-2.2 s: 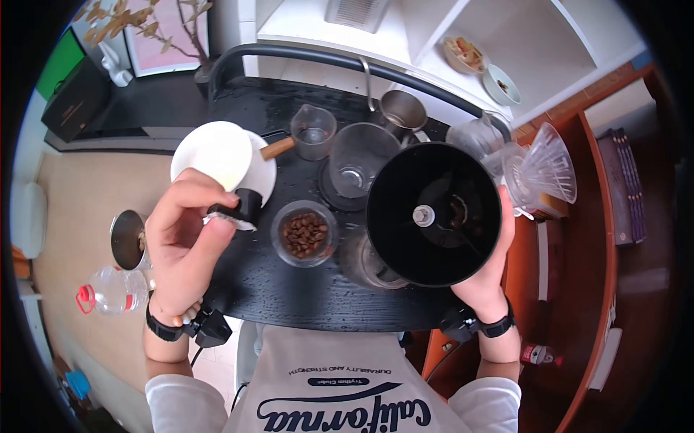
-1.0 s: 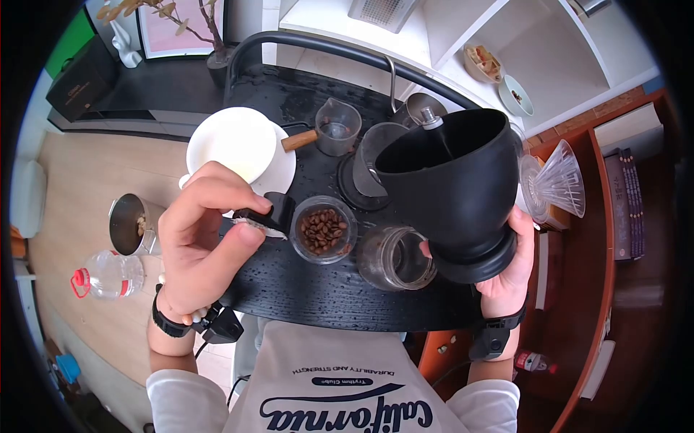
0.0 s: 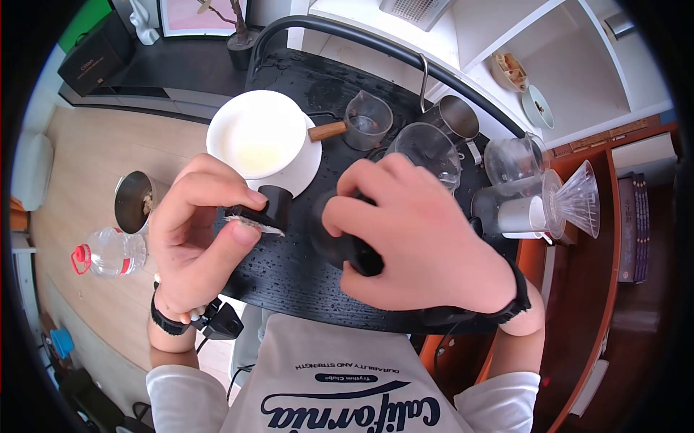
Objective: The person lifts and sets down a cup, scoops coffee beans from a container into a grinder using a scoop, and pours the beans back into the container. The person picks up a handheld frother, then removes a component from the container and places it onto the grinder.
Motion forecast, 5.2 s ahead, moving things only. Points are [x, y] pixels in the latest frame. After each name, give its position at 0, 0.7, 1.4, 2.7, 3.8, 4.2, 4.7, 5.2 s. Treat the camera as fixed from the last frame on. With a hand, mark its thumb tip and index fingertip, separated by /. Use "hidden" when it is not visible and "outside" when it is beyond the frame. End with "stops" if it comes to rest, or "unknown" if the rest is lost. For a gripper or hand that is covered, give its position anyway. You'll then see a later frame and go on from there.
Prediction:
black coffee grinder hopper: [347, 233] [344, 230] [424, 219] [472, 257] [435, 265] [432, 262] stops
small black grinder cap with white top: [262, 212] [263, 214] [263, 216] [355, 228] [501, 262] [493, 251] [491, 250] [500, 268]
right hand: [365, 258]/[348, 228] [356, 253]/[340, 223] [469, 253]/[475, 198] [445, 302]/[486, 222] [410, 303]/[429, 229] [412, 302]/[438, 228] unknown

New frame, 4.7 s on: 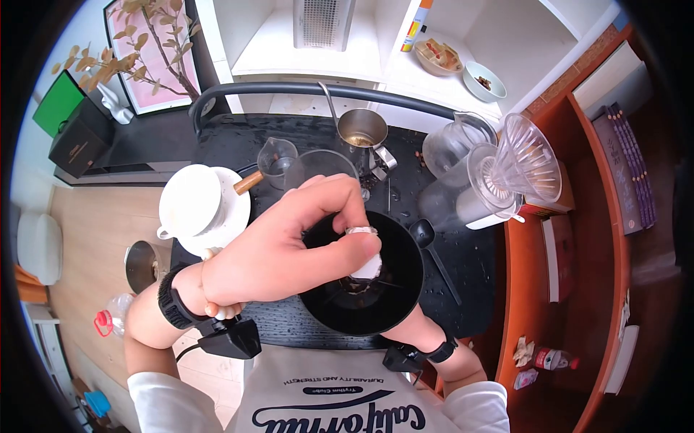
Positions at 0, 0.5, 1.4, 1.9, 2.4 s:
small black grinder cap with white top: [364, 255] [384, 272] stops
left hand: [365, 246]/[346, 244] [324, 362]/[306, 204] [355, 334]/[328, 217] [352, 321]/[331, 211] [332, 336]/[305, 184]

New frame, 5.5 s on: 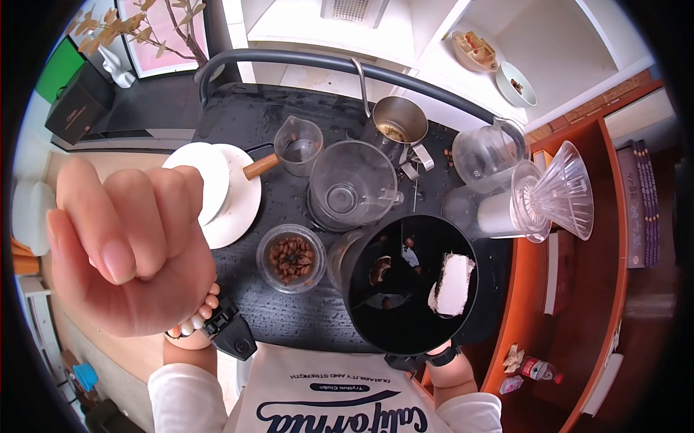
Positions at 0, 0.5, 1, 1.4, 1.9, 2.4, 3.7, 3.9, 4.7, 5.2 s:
black handheld device: hidden hidden hidden hidden hidden hidden hidden hidden [448, 398] [372, 393]
left hand: [58, 210]/[117, 277] [59, 210]/[116, 275] [50, 227]/[102, 283] [54, 214]/[77, 267] [112, 360]/[134, 371] [114, 309]/[138, 327] [113, 302]/[136, 319] [113, 301]/[136, 318] [253, 407]/[254, 355] [325, 424]/[348, 370]

